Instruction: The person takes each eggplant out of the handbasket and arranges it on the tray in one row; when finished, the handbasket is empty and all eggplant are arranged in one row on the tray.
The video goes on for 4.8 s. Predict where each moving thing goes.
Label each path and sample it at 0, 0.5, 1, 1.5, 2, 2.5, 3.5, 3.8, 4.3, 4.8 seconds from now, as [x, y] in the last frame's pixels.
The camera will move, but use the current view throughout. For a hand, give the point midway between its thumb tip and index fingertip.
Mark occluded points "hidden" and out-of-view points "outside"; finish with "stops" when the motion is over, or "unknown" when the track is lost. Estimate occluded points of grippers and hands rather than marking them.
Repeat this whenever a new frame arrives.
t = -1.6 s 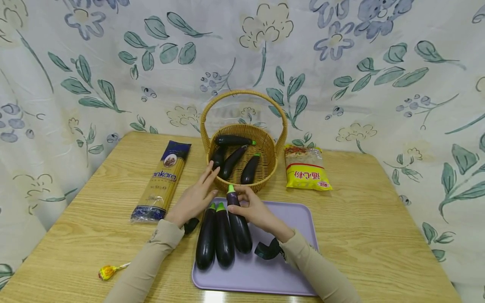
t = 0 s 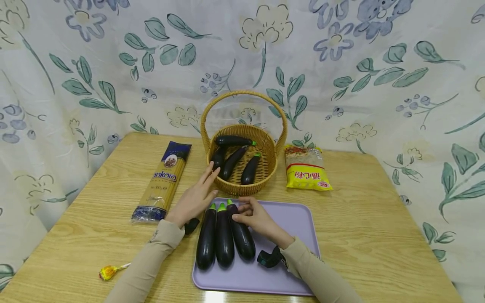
right hand: [231, 207] [232, 207] [237, 196] [248, 164] [249, 152] [253, 150] [246, 156] [247, 156] [249, 153] [243, 156]

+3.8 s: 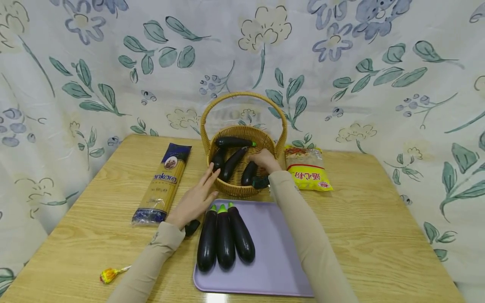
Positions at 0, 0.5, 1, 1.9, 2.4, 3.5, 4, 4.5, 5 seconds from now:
dark purple eggplant with green stem: [249, 173] [249, 173] [249, 173] [247, 172] [246, 169] [255, 168] [259, 174] [261, 188] [263, 199]
right hand: [247, 157] [249, 154] [243, 157] [238, 159] [239, 154] [250, 153] [252, 157] [253, 171] [252, 181]

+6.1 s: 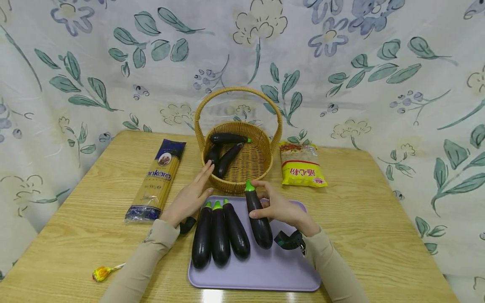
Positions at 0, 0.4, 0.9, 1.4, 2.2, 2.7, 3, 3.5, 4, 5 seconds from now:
dark purple eggplant with green stem: [258, 217] [257, 222] [254, 224] [254, 224] [253, 225] stops
right hand: [245, 198] [244, 203] [241, 206] [241, 207] [241, 208] [241, 209] [241, 209] [241, 210] [246, 205] [246, 163]

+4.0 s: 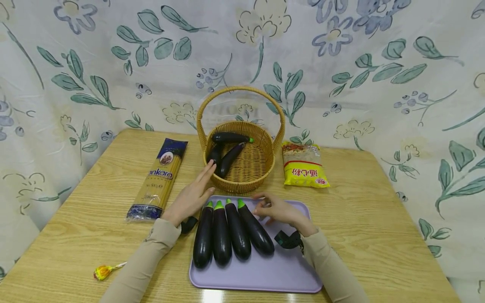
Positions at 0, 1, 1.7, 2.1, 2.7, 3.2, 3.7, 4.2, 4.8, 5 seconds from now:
right hand: [248, 205] [248, 163] [238, 145] [237, 145] [233, 145] [234, 146] [232, 146] [231, 146] [227, 147] [226, 147]

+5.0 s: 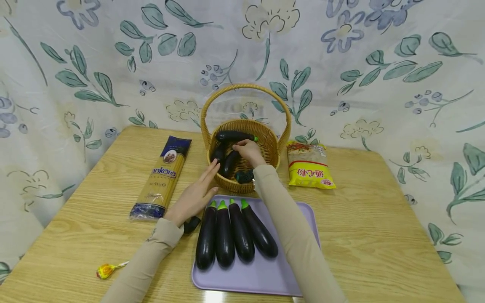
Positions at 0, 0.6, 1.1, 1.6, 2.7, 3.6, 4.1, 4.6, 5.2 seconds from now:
slender purple eggplant with pale stem: [232, 159] [231, 160] [231, 162] [240, 164] [240, 159] [241, 154] [242, 155] [244, 157] [248, 158]
right hand: [230, 146] [229, 146] [228, 148] [233, 158] [234, 134] [244, 129] [248, 132] stops

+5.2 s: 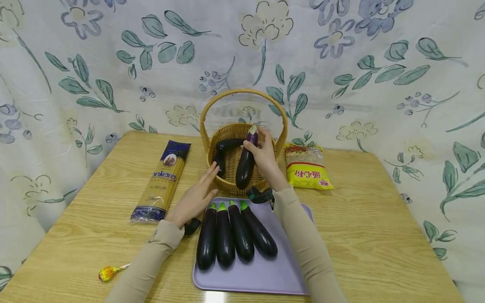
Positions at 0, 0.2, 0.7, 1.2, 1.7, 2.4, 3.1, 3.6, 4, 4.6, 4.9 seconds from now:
slender purple eggplant with pale stem: [246, 160] [247, 162] [248, 171] [257, 181] [266, 193] [275, 207] [276, 226] [274, 230] stops
right hand: [248, 134] [246, 135] [244, 144] [250, 155] [258, 164] [272, 177] [269, 193] [265, 199] [266, 198] [272, 190] [271, 178]

